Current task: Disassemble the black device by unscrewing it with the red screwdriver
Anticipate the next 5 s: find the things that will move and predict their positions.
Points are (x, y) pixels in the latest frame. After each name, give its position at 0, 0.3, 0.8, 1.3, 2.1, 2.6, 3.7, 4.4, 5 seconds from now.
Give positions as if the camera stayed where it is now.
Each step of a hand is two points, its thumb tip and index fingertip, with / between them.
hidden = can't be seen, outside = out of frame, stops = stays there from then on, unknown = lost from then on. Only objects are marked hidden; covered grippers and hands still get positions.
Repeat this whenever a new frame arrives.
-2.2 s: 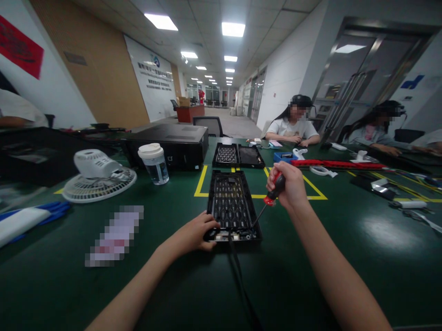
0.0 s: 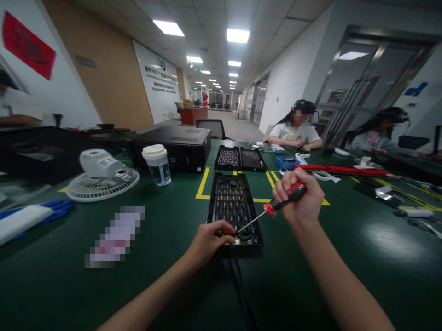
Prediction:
red and black screwdriver: (276, 206) (277, 205) (279, 206) (278, 211) (275, 209) (273, 202) (253, 208) (252, 209) (248, 207)
left hand: (234, 240)/(234, 235) (233, 239)/(233, 235) (232, 239)/(234, 235) (232, 240)/(238, 238) (230, 236)/(239, 232) (216, 224)/(220, 218) (212, 226)/(212, 220) unknown
right hand: (297, 174)/(298, 185) (301, 174)/(301, 186) (303, 174)/(303, 186) (307, 180)/(304, 195) (302, 180)/(300, 193) (295, 175)/(292, 186) (255, 186)/(256, 197) (254, 186)/(255, 197) (247, 181)/(248, 192)

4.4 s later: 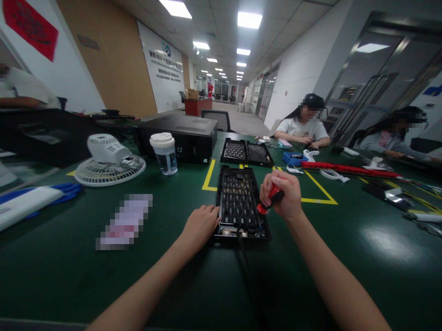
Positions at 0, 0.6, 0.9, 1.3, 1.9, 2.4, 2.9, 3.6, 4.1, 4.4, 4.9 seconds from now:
red and black screwdriver: (268, 202) (263, 200) (258, 200) (254, 200) (255, 196) (252, 198) (254, 199) stops
right hand: (271, 179)/(272, 190) (264, 174)/(264, 185) (257, 174)/(258, 185) (251, 172)/(252, 184) (262, 172)/(250, 181) (255, 173)/(247, 182) (257, 174)/(253, 180) (257, 174)/(260, 181) (255, 174)/(266, 183) stops

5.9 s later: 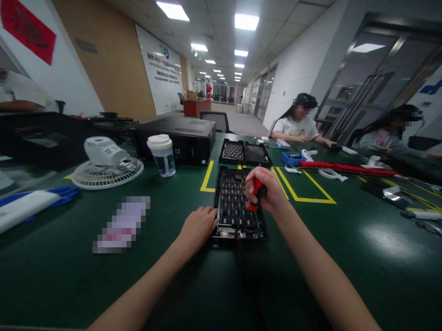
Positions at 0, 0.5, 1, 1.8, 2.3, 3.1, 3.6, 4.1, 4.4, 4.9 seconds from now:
right hand: (256, 173)/(250, 180) (262, 169)/(251, 184) (261, 169)/(251, 179) (263, 168)/(249, 176) (261, 169)/(251, 177) (259, 170)/(252, 177) (258, 171)/(257, 180) (255, 174)/(260, 184) (253, 175)/(260, 188) (253, 177)/(266, 191)

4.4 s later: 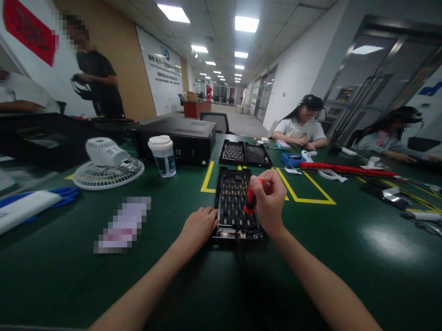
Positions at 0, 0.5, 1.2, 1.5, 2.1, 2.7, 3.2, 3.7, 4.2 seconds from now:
red and black screwdriver: (251, 201) (252, 202) (255, 200) (255, 199) (259, 196) (256, 195) (253, 196) (253, 198) (255, 199)
right hand: (253, 176)/(260, 188) (253, 178)/(266, 192) (256, 174)/(249, 178) (258, 180)/(253, 185) (267, 168)/(265, 182) (263, 169)/(256, 184) (260, 171)/(252, 184) (261, 171)/(250, 182) (269, 172)/(257, 180)

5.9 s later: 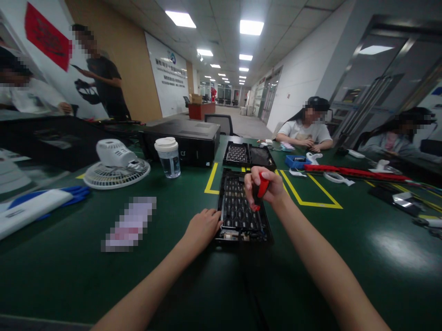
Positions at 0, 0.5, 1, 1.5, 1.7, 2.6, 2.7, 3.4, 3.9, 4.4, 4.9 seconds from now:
right hand: (263, 175)/(260, 183) (258, 182)/(259, 195) (256, 171)/(259, 182) (259, 170)/(260, 183) (261, 171)/(259, 183) (275, 178)/(260, 180) (279, 177)/(265, 179) (272, 179)/(262, 181) (268, 174)/(256, 185) (264, 177)/(260, 195) (266, 180)/(261, 192)

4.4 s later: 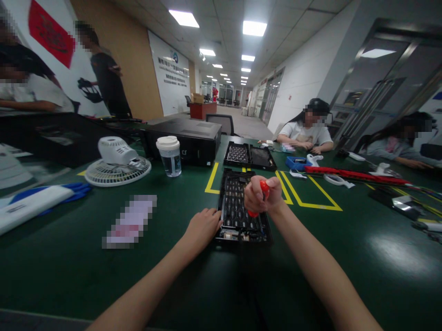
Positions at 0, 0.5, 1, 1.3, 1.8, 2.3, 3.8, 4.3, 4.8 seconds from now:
right hand: (265, 178)/(261, 196) (268, 180)/(262, 192) (268, 177)/(261, 188) (266, 176)/(258, 185) (266, 177)/(257, 184) (264, 177)/(256, 182) unknown

